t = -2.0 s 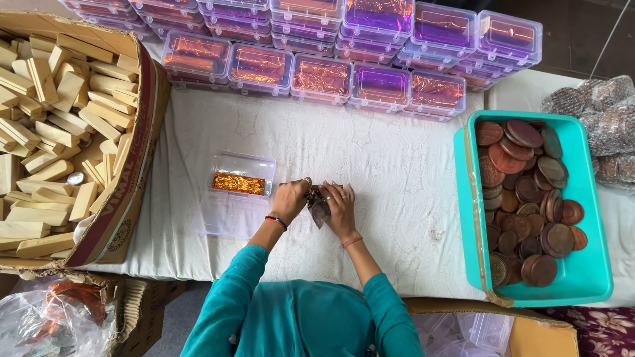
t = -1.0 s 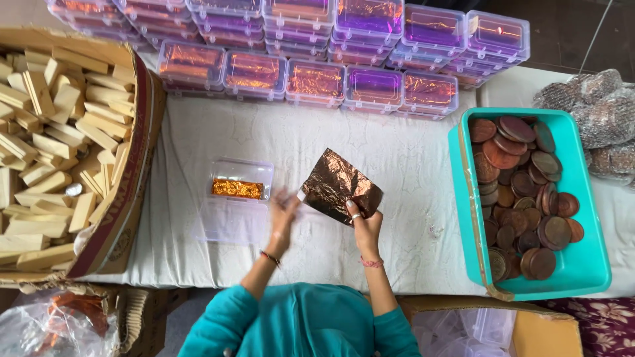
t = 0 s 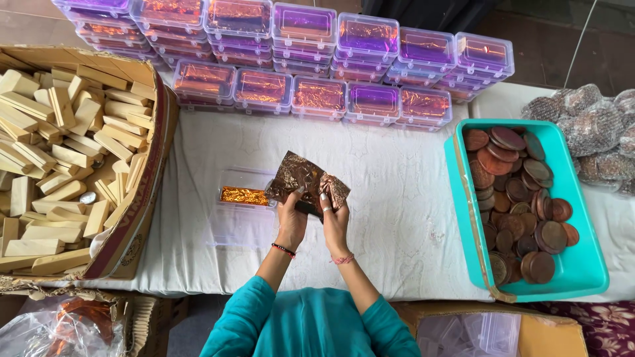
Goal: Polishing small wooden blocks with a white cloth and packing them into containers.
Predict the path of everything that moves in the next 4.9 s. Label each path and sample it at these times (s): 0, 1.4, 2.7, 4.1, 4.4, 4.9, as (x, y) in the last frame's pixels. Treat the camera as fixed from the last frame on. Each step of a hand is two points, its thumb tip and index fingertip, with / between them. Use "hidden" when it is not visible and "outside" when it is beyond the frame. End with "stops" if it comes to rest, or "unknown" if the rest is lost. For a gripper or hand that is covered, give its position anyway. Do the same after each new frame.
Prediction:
brown foil wrapper: (309, 185) (300, 185) (269, 188) (271, 198) (283, 200) (304, 207)
left hand: (299, 189)/(298, 181) (277, 167)/(285, 169) (253, 169)/(253, 172) (258, 179)/(253, 170) (270, 176)/(268, 180) (291, 223)/(298, 203)
right hand: (323, 197)/(320, 192) (324, 186)/(321, 188) (321, 192)/(318, 183) (298, 209)/(304, 187) (298, 210)/(292, 206) (323, 212)/(313, 213)

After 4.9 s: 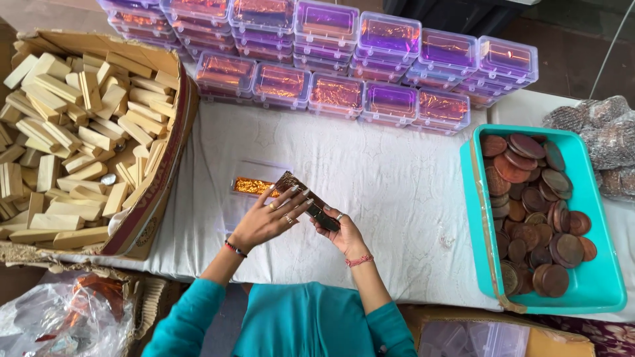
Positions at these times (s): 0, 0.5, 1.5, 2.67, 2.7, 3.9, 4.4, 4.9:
brown foil wrapper: (309, 202) (290, 222) (252, 177) (248, 169) (248, 169) (253, 167) stops
left hand: (295, 217)/(302, 197) (275, 228)/(279, 210) (232, 183)/(236, 161) (225, 175)/(232, 165) (226, 175)/(232, 166) (228, 181)/(228, 173) (231, 176)/(230, 166) (228, 172)/(226, 162)
right hand: (328, 208)/(318, 209) (315, 211)/(316, 197) (262, 185)/(268, 166) (266, 176)/(264, 163) (266, 176)/(264, 163) (279, 185)/(279, 177) (276, 179)/(280, 165) (275, 179)/(277, 162)

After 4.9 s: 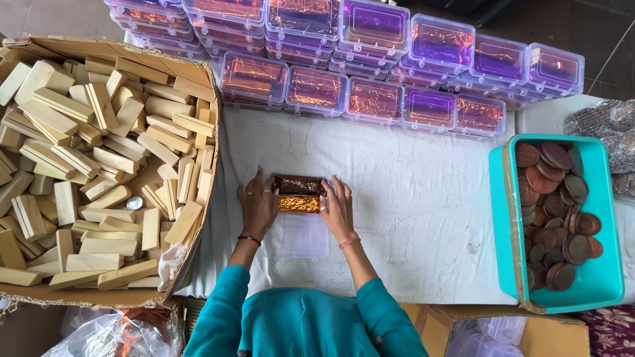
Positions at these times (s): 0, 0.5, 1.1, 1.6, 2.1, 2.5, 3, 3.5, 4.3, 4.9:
brown foil wrapper: (299, 185) (299, 186) (300, 200) (322, 253) (344, 213) (287, 130) (256, 82) stops
clear plastic hinged box: (299, 195) (299, 199) (300, 208) (316, 253) (337, 208) (286, 122) (256, 76) stops
small white cloth: (171, 266) (171, 266) (171, 266) (171, 266) (171, 266) (171, 266) (171, 266) (171, 266) (240, 242) (293, 224)
left hand: (275, 194)/(270, 182) (252, 204)/(250, 190) (280, 199)/(273, 184) (318, 231)/(323, 213) (268, 245)/(262, 224) (272, 245)/(267, 225) (273, 243)/(266, 224) (270, 241)/(264, 223) (183, 251)/(172, 258) (308, 251)/(308, 244)
right hand: (323, 199)/(325, 181) (335, 207)/(334, 191) (316, 202)/(323, 188) (327, 251)/(326, 244) (350, 217)/(345, 218) (297, 141)/(293, 142) (265, 93)/(263, 95) (294, 209)/(290, 209) (333, 243)/(326, 245) (330, 245)/(311, 242)

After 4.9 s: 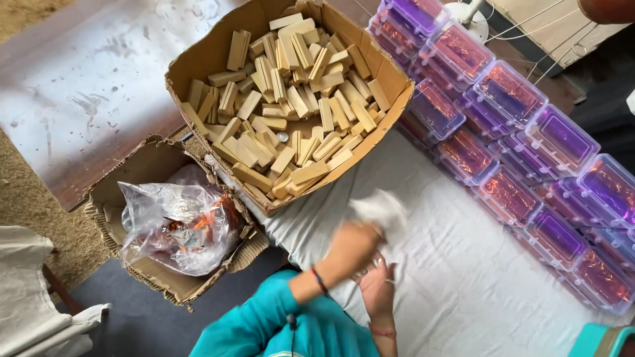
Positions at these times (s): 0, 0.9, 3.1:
small white cloth: (381, 213) (383, 274) hidden
left hand: (374, 243)/(377, 239) (260, 153)/(262, 127) (303, 66)/(291, 61)
right hand: (385, 259)/(370, 246) (375, 280)/(387, 281) unknown

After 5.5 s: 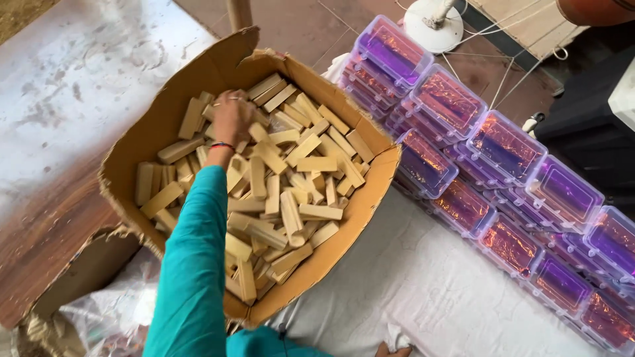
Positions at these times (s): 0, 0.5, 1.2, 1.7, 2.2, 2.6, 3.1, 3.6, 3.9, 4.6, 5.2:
small white cloth: hidden hidden (399, 329) (401, 329) (402, 331) (388, 340) (387, 335) (376, 342) (378, 346) (388, 341) (389, 336)
pale wooden block: hidden hidden hidden hidden hidden hidden (327, 231) (381, 273) stops
pale wooden block: hidden hidden hidden hidden hidden hidden (331, 232) (379, 266) stops
left hand: (252, 109)/(239, 96) (266, 115)/(242, 105) (262, 143)/(246, 118) (269, 206)/(270, 190) (255, 174)/(239, 157) (259, 163)/(235, 151) (327, 253)/(317, 231) (358, 294)/(346, 262) (290, 335)/(281, 324) (277, 231)/(266, 204) (293, 236)/(294, 215)

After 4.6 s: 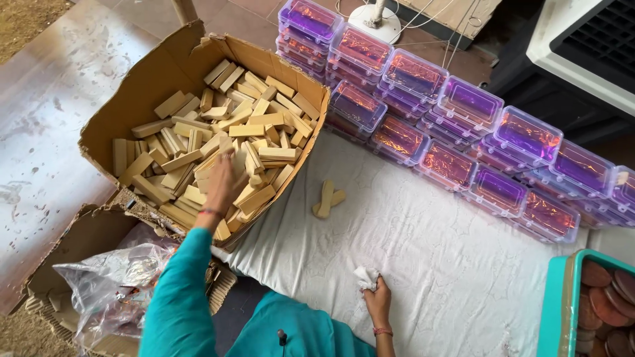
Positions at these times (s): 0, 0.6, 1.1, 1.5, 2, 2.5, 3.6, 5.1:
small white cloth: (366, 278) (367, 274) (375, 280) (381, 279) (425, 262) (411, 244) (419, 241) (404, 247)
thin wooden block: hidden (263, 152) (323, 226) stops
cream wooden block: hidden (261, 149) (333, 227) (340, 216) (367, 226) (402, 226) (410, 218) (403, 222)
left hand: (247, 173)/(234, 149) (256, 164)/(253, 143) (320, 228)/(326, 219) (339, 224)/(335, 212) (364, 217)/(367, 215) (400, 231)/(398, 213) (391, 220)/(413, 212) (398, 221)/(404, 206)
right hand: (367, 287)/(368, 273) (366, 283)/(365, 272) (374, 287)/(370, 276) (380, 289)/(375, 280) (420, 269)/(427, 259) (397, 271)/(398, 255) (398, 286)/(411, 245) (388, 282)/(406, 250)

